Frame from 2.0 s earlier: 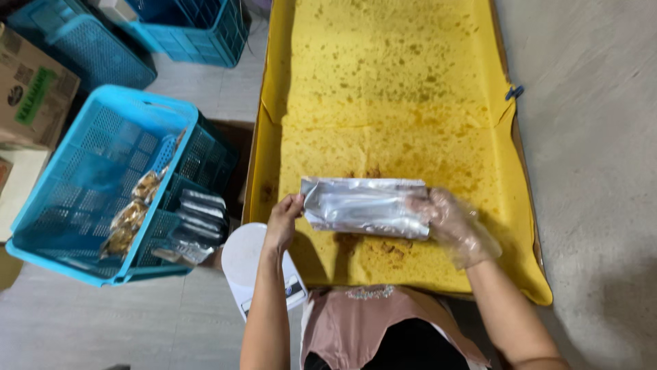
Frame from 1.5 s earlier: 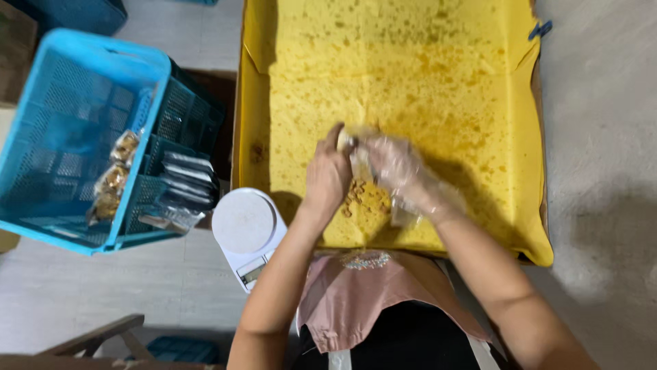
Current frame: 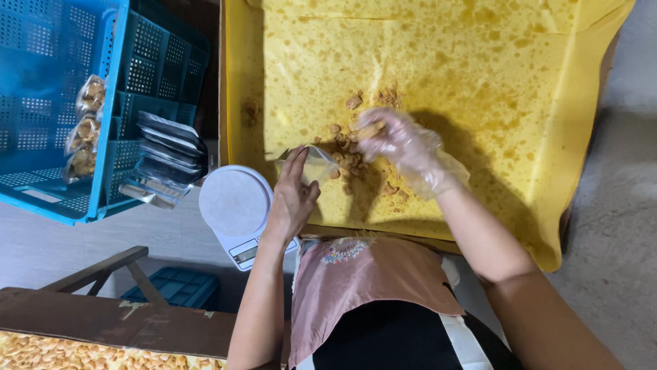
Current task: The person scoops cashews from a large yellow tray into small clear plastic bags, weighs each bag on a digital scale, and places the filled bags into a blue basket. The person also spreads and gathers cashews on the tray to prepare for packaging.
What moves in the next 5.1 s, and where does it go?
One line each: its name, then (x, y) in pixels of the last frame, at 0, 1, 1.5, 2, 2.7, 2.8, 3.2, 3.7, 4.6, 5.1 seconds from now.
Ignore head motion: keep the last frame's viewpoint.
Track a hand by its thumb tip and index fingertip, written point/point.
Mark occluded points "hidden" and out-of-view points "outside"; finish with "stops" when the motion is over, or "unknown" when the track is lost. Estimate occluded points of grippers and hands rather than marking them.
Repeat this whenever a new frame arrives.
clear plastic pouch with foil back: (310, 164) (286, 155) (309, 154) (301, 154) (310, 158) (313, 157) (340, 156) (323, 154) (312, 192) (330, 178)
left hand: (312, 188)/(303, 152) (287, 171)/(268, 140) (307, 176)/(292, 137) (302, 173)/(284, 136) (309, 180)/(295, 140) (308, 180)/(295, 139) (341, 173)/(319, 136) (320, 173)/(308, 139) (306, 210)/(297, 179) (325, 202)/(313, 162)
right hand: (367, 144)/(363, 126) (375, 179)/(396, 145) (377, 160)/(370, 131) (354, 135)/(343, 97) (348, 170)/(339, 162) (350, 158)/(343, 148) (357, 156)/(342, 143) (344, 136)/(332, 119) (377, 151)/(356, 120) (377, 145)/(374, 126)

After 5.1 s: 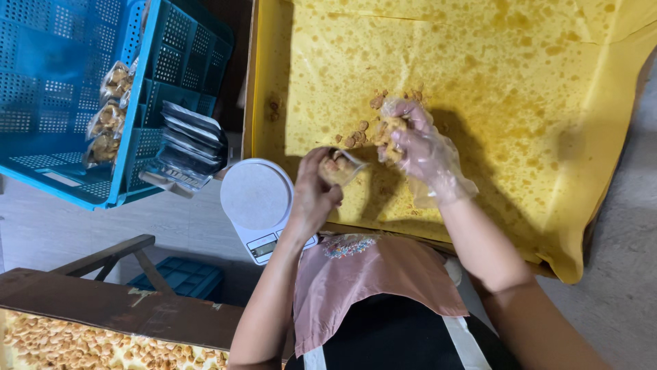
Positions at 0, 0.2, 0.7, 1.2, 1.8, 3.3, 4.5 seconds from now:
clear plastic pouch with foil back: (341, 168) (362, 157) (353, 162) (338, 211) (338, 213) (299, 171) (351, 175)
left hand: (334, 192)/(325, 151) (361, 177)/(347, 138) (339, 176)/(340, 145) (322, 231)/(325, 196) (325, 235)/(328, 200) (287, 191)/(283, 152) (343, 194)/(342, 159)
right hand: (393, 138)/(391, 117) (378, 162)/(381, 139) (449, 167)/(420, 134) (399, 151)/(400, 143) (386, 153)/(377, 143) (355, 148)/(364, 149) (390, 164)/(381, 158)

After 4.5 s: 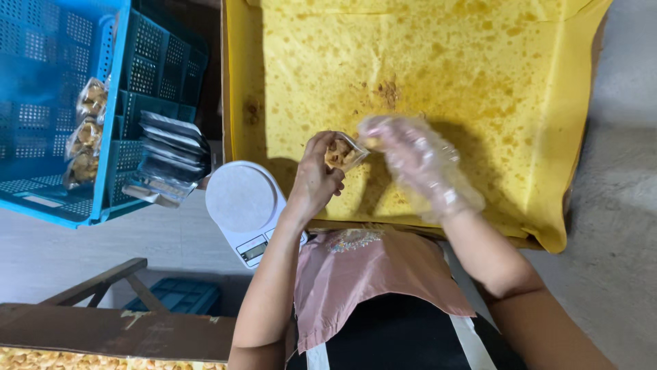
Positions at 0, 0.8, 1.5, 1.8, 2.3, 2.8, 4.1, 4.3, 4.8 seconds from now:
clear plastic pouch with foil back: (344, 153) (309, 182) (295, 185) (317, 193) (304, 188) (346, 195) (99, 333) (80, 342) (64, 316)
small bunch of cashews: hidden hidden hidden hidden hidden hidden (74, 328) (47, 336) (98, 200)
pile of cashew crumbs: (388, 98) (404, 134) (493, 127) (529, 150) (519, 141) (529, 166) hidden hidden hidden
left hand: (336, 173)/(334, 138) (282, 228)/(275, 186) (273, 227)/(265, 189) (294, 238)/(285, 197) (288, 234)/(284, 190) (322, 236)/(330, 188) (99, 353)/(80, 319) (88, 361)/(65, 331) (68, 338)/(45, 314)
right hand: (382, 135)/(374, 129) (334, 139)/(339, 123) (433, 128)/(435, 123) (312, 172)/(304, 153) (508, 129)/(507, 132) (378, 123)/(355, 114) (75, 338)/(61, 324) (45, 336)/(36, 328) (91, 195)/(91, 199)

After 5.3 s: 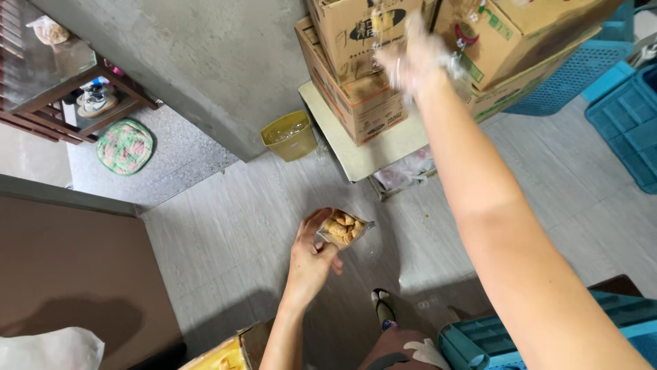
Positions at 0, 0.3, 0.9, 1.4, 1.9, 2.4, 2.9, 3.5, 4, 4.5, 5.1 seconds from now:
clear plastic pouch with foil back: (343, 228) (335, 229) outside outside outside outside outside outside outside outside outside
left hand: (331, 249)/(330, 214) (326, 248)/(325, 211) outside/(387, 358) outside outside outside outside outside outside outside outside
right hand: (401, 51)/(396, 57) (378, 108)/(375, 108) (501, 290)/(489, 285) outside outside outside outside outside outside outside outside

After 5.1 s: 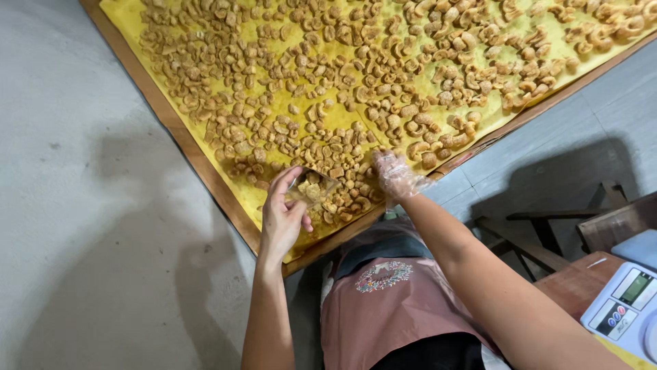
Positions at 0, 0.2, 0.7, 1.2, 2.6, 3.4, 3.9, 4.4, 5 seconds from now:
clear plastic pouch with foil back: (312, 187) (322, 182) (390, 142) (399, 133) (375, 136) (369, 141) (340, 141) (334, 141) (345, 142)
left hand: (301, 203)/(297, 167) (312, 199)/(310, 158) (386, 160)/(381, 121) (395, 141)/(398, 111) (362, 154)/(366, 114) (355, 155)/(357, 119) (327, 156)/(327, 118) (325, 155)/(325, 115) (339, 152)/(348, 118)
right hand: (372, 178)/(373, 154) (390, 158)/(391, 148) (465, 110)/(440, 94) (434, 117)/(445, 99) (427, 141)/(423, 127) (434, 134)/(428, 128) (401, 133)/(394, 122) (400, 125)/(398, 121) (347, 150)/(338, 136)

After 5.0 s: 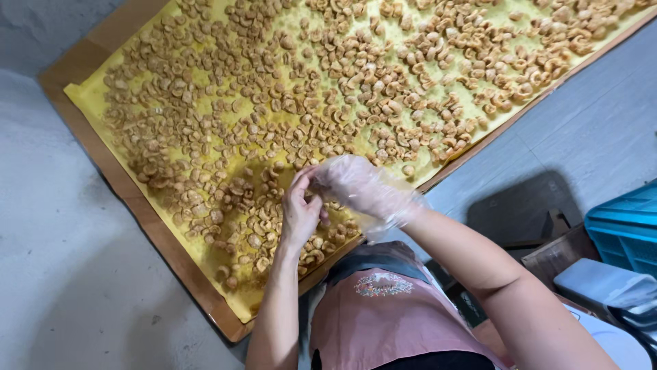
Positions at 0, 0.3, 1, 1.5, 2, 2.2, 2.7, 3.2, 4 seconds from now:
clear plastic pouch with foil back: (320, 187) (333, 183) outside outside outside outside outside outside outside
left hand: (316, 196)/(320, 166) (323, 193)/(330, 165) outside outside outside outside outside outside outside
right hand: (320, 192)/(311, 181) (379, 164)/(375, 159) outside outside outside outside outside outside outside

